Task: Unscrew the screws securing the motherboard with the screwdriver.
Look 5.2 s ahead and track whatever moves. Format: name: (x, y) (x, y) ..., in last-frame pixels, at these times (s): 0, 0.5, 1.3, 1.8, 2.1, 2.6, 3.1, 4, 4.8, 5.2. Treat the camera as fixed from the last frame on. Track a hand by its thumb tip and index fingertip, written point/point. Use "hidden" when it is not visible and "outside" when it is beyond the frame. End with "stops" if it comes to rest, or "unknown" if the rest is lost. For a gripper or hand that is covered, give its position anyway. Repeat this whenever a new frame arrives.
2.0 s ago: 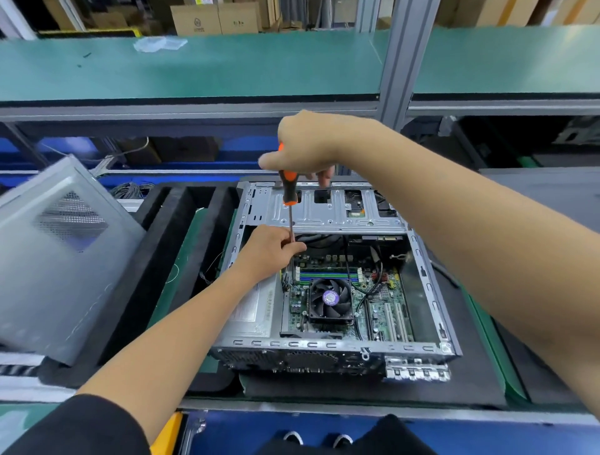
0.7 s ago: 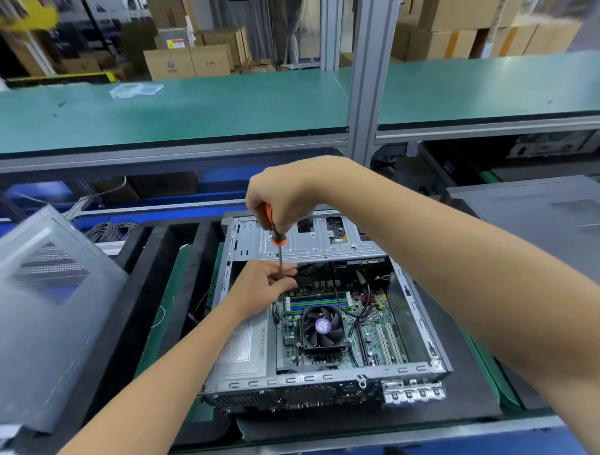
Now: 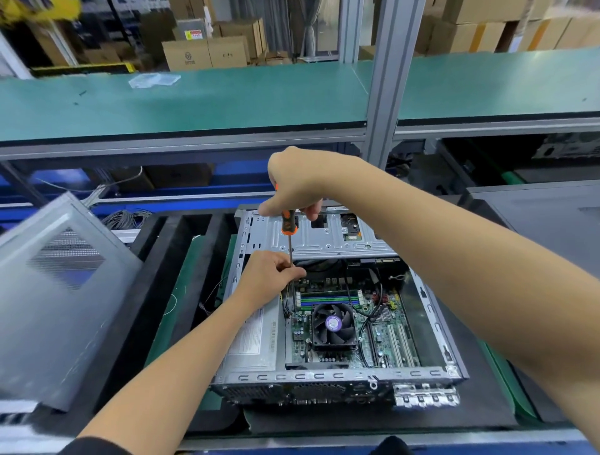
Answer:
orange and black screwdriver: (290, 233) (294, 233) (292, 232) (292, 231) (291, 231) (289, 233) (294, 232) (287, 229) (298, 210) (299, 217)
left hand: (305, 268)/(288, 279) (300, 270)/(304, 277) (299, 271)/(302, 276) (306, 272)/(298, 275) (299, 273)/(305, 275) (305, 272)/(298, 278) (302, 265)/(303, 273) (303, 264)/(283, 275) (299, 273)/(299, 276) (300, 275)/(300, 280)
right hand: (261, 202)/(289, 190) (286, 219)/(279, 208) (274, 215)/(273, 198) (280, 203)/(276, 198) (273, 197)/(277, 194) (275, 215)/(271, 190) (288, 205)/(283, 200) (263, 208)/(282, 196) (291, 186)/(305, 181) (293, 193)/(305, 190)

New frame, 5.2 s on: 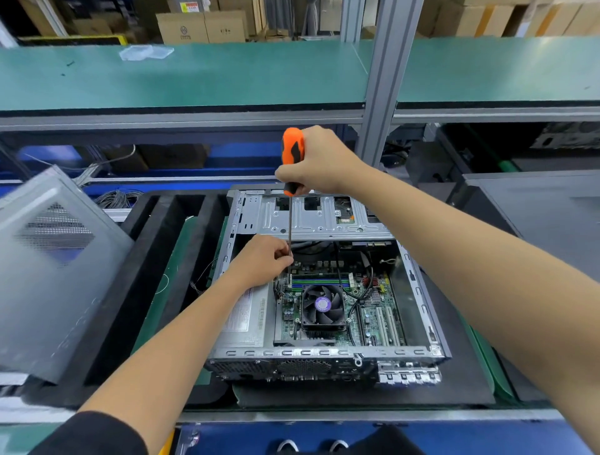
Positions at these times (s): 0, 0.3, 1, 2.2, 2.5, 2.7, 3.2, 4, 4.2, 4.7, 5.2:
orange and black screwdriver: (291, 196) (287, 197) (282, 205) (293, 188) (316, 176) (326, 176) (344, 172) (282, 146) (212, 151) (133, 205) (130, 196)
small motherboard screw: hidden hidden hidden hidden hidden hidden hidden (186, 241) (161, 259) hidden hidden
left hand: (291, 256)/(291, 261) (288, 257)/(289, 262) (282, 262)/(282, 267) (284, 265)/(289, 266) (285, 275)/(285, 270) (286, 281)/(287, 273) (281, 282)/(284, 283) (175, 249)/(185, 249) (147, 267)/(158, 271) (177, 309)/(173, 309) (180, 271)/(171, 274)
right hand: (284, 170)/(296, 168) (273, 174)/(295, 166) (268, 182)/(287, 176) (287, 162)/(299, 160) (313, 146)/(329, 143) (330, 148)/(343, 147) (353, 141)/(370, 142) (291, 120)/(294, 131) (210, 120)/(221, 129) (89, 178)/(102, 175) (115, 168)/(125, 162)

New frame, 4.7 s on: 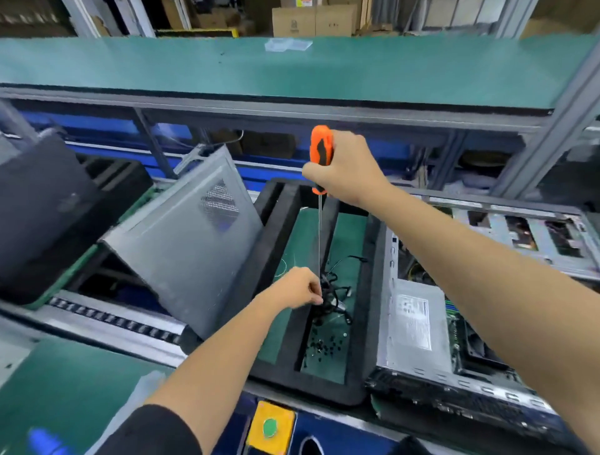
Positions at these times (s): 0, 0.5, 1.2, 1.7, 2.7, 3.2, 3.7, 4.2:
orange and black screwdriver: (320, 194) (347, 188) (580, 125) outside outside outside outside outside
black cable with yellow connector: (535, 334) (535, 334) (535, 334) (535, 334) (534, 326) (551, 336) (550, 341) (562, 339)
left hand: (322, 301)/(318, 300) (338, 266)/(328, 267) (521, 208)/(519, 229) (543, 302)/(524, 305) (516, 305)/(507, 305) (545, 329)/(519, 326) (529, 331)/(514, 324) (536, 316)/(535, 312)
right hand: (310, 165)/(325, 164) (338, 158)/(357, 155) outside outside outside outside outside outside

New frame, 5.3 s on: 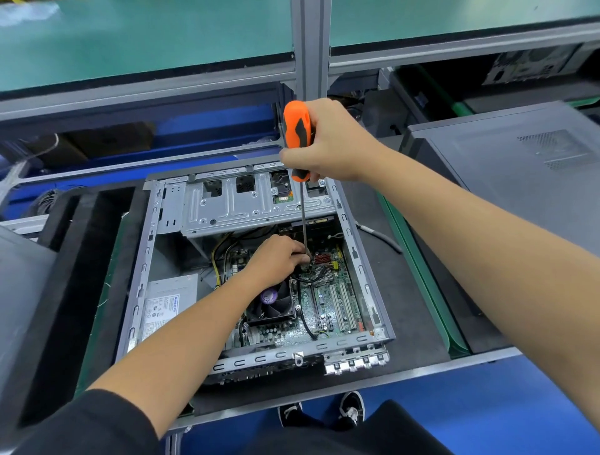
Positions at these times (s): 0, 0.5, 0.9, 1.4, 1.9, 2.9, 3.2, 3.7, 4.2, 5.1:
orange and black screwdriver: (301, 181) (297, 186) (295, 192) (300, 188) (300, 191) (298, 187) (302, 188) (302, 186) (295, 181) (300, 184)
left hand: (306, 255)/(303, 261) (309, 262)/(307, 263) (309, 258)/(305, 265) (307, 247)/(318, 242) (309, 244)/(312, 256) (318, 241)/(295, 255) (318, 240)/(295, 255) (312, 220)/(319, 217) (309, 219)/(302, 227) (314, 223)/(316, 222)
right hand: (285, 152)/(303, 143) (284, 171)/(287, 167) (256, 156)/(284, 153) (286, 145)/(277, 153) (259, 141)/(303, 145) (284, 163)/(272, 153) (271, 127)/(295, 136) (295, 170)/(276, 154) (263, 143)/(272, 137) (254, 153)/(274, 143)

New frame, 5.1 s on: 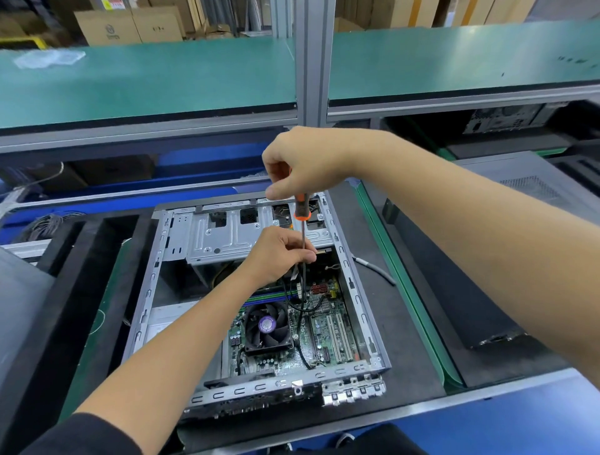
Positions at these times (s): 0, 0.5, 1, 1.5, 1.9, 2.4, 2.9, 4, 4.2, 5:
orange and black screwdriver: (303, 219) (307, 217) (305, 222) (307, 222) (303, 219) (309, 204) (301, 184) (180, 116) (110, 159) (65, 237)
small motherboard screw: hidden hidden hidden hidden hidden hidden hidden (146, 250) (103, 282) hidden
left hand: (314, 255)/(316, 254) (308, 253)/(317, 251) (314, 256)/(296, 259) (310, 260)/(317, 261) (312, 258)/(304, 261) (318, 254)/(313, 256) (301, 307)/(302, 289) (146, 256)/(149, 261) (107, 290)/(109, 297) (119, 345)/(113, 346)
right hand: (264, 192)/(282, 183) (301, 203)/(291, 189) (273, 191)/(292, 184) (300, 210)/(287, 188) (283, 200)/(294, 181) (296, 173)/(302, 164) (291, 143)/(298, 138) (156, 50)/(179, 60) (65, 104)/(93, 110) outside/(16, 205)

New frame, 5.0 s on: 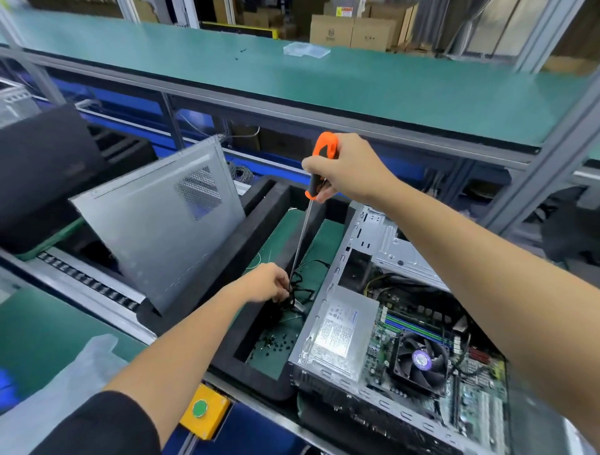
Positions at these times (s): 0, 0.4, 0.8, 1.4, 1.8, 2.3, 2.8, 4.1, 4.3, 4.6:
orange and black screwdriver: (311, 198) (309, 191) (430, 106) (593, 223) outside outside (591, 290) outside outside (584, 300)
black cable with yellow connector: (476, 372) (476, 372) (476, 372) (476, 372) (483, 369) (482, 374) (450, 394) (450, 385) (454, 386) (465, 381)
left hand: (285, 295)/(284, 294) (289, 289)/(291, 288) (372, 252)/(372, 258) (506, 335)/(496, 343) (487, 375)/(485, 358) (485, 367)/(493, 365) (469, 385)/(466, 389) (483, 370)/(505, 374) (492, 372)/(499, 367) (500, 375)/(502, 366)
right hand: (306, 162)/(322, 166) (303, 152)/(319, 157) (452, 20)/(484, 32) outside outside outside (585, 250)/outside outside outside outside

